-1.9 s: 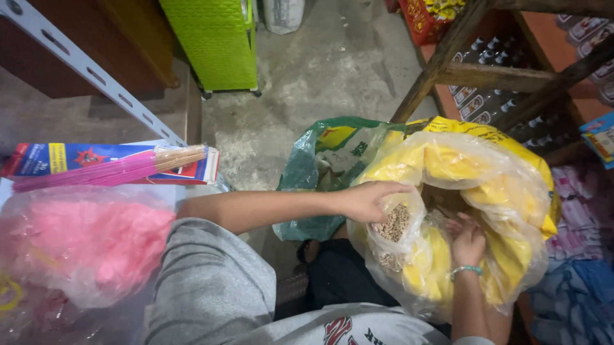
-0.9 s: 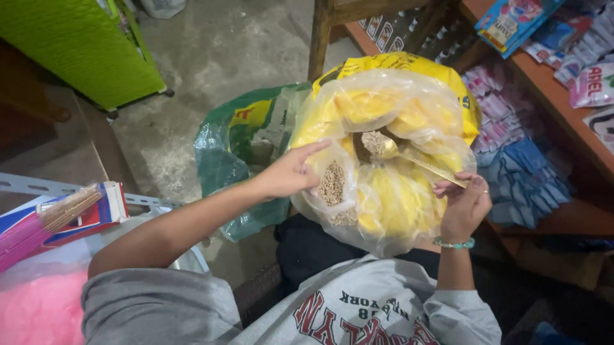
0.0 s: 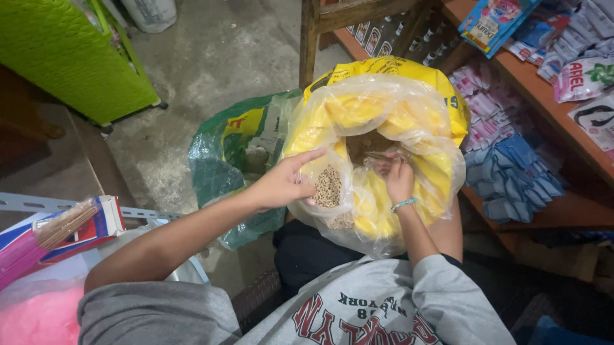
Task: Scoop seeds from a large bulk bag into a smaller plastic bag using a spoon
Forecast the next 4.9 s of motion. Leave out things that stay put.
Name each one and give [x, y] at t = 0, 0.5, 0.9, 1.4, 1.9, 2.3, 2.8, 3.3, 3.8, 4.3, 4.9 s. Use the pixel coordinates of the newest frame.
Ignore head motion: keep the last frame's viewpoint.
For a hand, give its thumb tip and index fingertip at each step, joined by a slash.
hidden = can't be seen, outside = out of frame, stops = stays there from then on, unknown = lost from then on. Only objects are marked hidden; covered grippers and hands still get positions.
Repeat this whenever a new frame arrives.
gold metal spoon: [379, 157] [394, 160] [395, 176] [380, 159] [381, 148] [395, 162] [390, 184] [383, 155] [388, 153] [407, 166] [384, 167]
left hand: [312, 190]/[329, 141] [313, 193]/[326, 145] [319, 192]/[328, 139] [318, 192]/[329, 142] [314, 194]/[324, 147] [318, 193]/[328, 145] [317, 193]/[325, 142] [325, 204]/[342, 158] [318, 200]/[331, 157] [320, 195]/[332, 149] [321, 196]/[332, 152]
right hand: [396, 157]/[383, 157] [436, 170]/[424, 165] [469, 195]/[448, 195] [390, 157]/[386, 154] [408, 154]/[394, 149] [443, 174]/[428, 170] [465, 200]/[439, 200] [399, 152]/[392, 154] [417, 158]/[403, 153] [465, 182]/[448, 181] [401, 176]/[392, 177]

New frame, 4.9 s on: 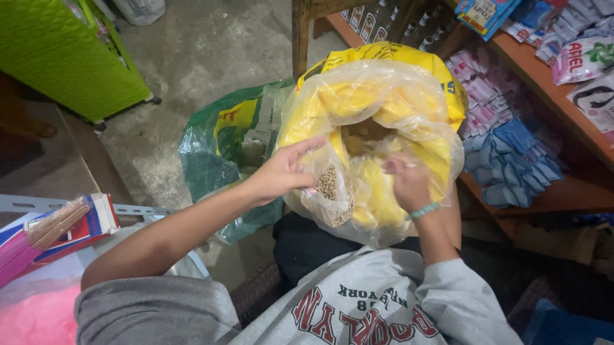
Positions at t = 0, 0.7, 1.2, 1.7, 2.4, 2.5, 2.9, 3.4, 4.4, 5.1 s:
gold metal spoon: [379, 153] [369, 150] [382, 144] [384, 142] [381, 144] [377, 145] [369, 144] [396, 158] [365, 141] [366, 149]
right hand: [396, 162]/[388, 163] [376, 154]/[375, 153] [398, 139]/[397, 143] [392, 139]/[393, 146] [383, 143]/[387, 152] [380, 142]/[380, 152] [392, 145]/[385, 156] [437, 166]/[424, 184] [372, 137]/[372, 139] [376, 147]/[368, 144]

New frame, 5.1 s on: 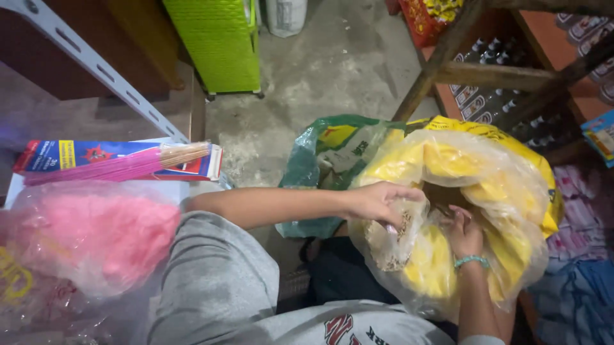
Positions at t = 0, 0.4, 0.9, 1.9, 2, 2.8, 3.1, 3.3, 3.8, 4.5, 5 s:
gold metal spoon: [444, 212] [451, 217] [469, 230] [482, 225] [466, 223] [447, 214] [451, 212] [461, 213] [489, 234] [473, 252] [465, 240]
small clear plastic bag of seeds: [395, 232] [395, 231] [407, 227] [411, 220] [407, 222] [399, 229] [402, 224] [403, 227] [402, 221] [396, 218] [387, 178]
left hand: [400, 227]/[421, 193] [398, 223]/[418, 192] [399, 218]/[424, 187] [404, 222]/[437, 188] [412, 212]/[432, 179] [399, 223]/[423, 206] [393, 209]/[418, 211] [404, 212]/[409, 203] [392, 210]/[423, 182] [393, 208]/[418, 178] [387, 204]/[412, 176]
right hand: [456, 215]/[448, 209] [480, 231]/[471, 226] [525, 257]/[510, 257] [520, 244]/[507, 245] [499, 237]/[490, 241] [459, 206]/[450, 211] [478, 225]/[470, 224] [501, 238]/[490, 237] [501, 252]/[532, 264] [508, 284]/[549, 320] [509, 211]/[500, 223]

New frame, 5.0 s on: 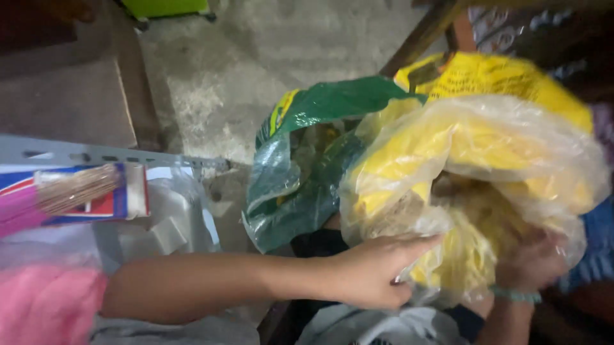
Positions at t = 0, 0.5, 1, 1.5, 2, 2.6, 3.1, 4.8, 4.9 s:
gold metal spoon: [484, 256] [475, 239] [466, 224] [484, 238] [507, 303] [469, 230] [477, 228] [569, 316] [569, 305]
small clear plastic bag of seeds: [403, 235] [422, 248] [429, 294] [417, 296] [421, 294] [450, 313] [427, 296] [451, 307] [448, 303]
left hand: [406, 284]/[443, 235] [411, 269]/[445, 213] [405, 301]/[442, 240] [404, 287]/[439, 227] [420, 282]/[448, 224] [434, 310]/[491, 263] [402, 279]/[445, 251] [402, 300]/[453, 293] [399, 297]/[447, 290]
right hand: [550, 234]/[532, 239] [468, 193]/[459, 210] [494, 231]/[477, 231] [547, 268]/[533, 265] outside [489, 233]/[473, 235] [524, 257]/[506, 253] outside outside

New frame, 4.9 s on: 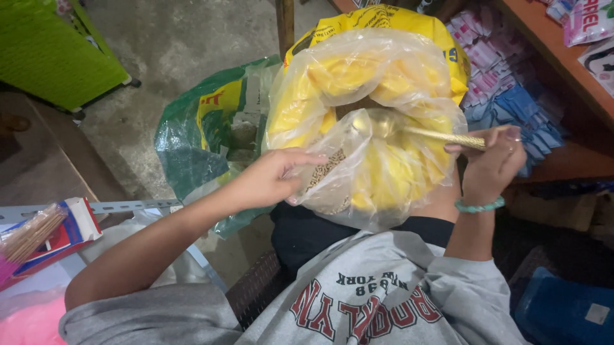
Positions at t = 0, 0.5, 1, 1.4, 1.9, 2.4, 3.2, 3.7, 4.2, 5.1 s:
gold metal spoon: [420, 132] [395, 127] [377, 124] [411, 139] [451, 135] [463, 128] [393, 133] [392, 133] [395, 129] [376, 124]
small clear plastic bag of seeds: [331, 170] [333, 166] [338, 168] [342, 167] [347, 164] [342, 163] [354, 166] [343, 163] [351, 166] [341, 166]
left hand: [293, 181]/[328, 161] [300, 182]/[321, 140] [305, 189]/[321, 139] [314, 184]/[326, 132] [320, 175]/[328, 119] [313, 176]/[321, 124] [324, 185]/[335, 128] [309, 184]/[318, 137] [322, 186]/[332, 130] [313, 182]/[320, 131]
right hand: [517, 131]/[484, 144] [386, 119]/[386, 123] [415, 123]/[402, 129] [476, 147]/[455, 154] [549, 150]/[513, 160] [553, 165]/[499, 164] [396, 137]/[397, 138] [394, 139]/[396, 139] [399, 136]/[399, 132] [400, 125]/[390, 123]

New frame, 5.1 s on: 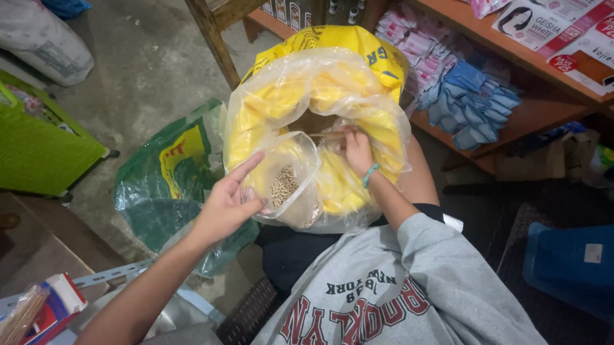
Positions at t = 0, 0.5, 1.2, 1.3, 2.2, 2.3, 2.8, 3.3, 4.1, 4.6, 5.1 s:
gold metal spoon: [326, 135] [342, 136] [367, 127] [363, 129] [330, 130] [326, 137] [322, 138] [332, 137] [340, 159] [340, 139] [320, 137]
right hand: [347, 130]/[338, 130] [385, 129]/[378, 130] [442, 115]/[428, 120] [442, 119]/[426, 123] [337, 132]/[338, 131] [332, 139]/[327, 138] [335, 139]/[327, 138] [356, 139]/[349, 137] [379, 172]/[371, 172] [357, 145]/[356, 143] [327, 132]/[327, 128]

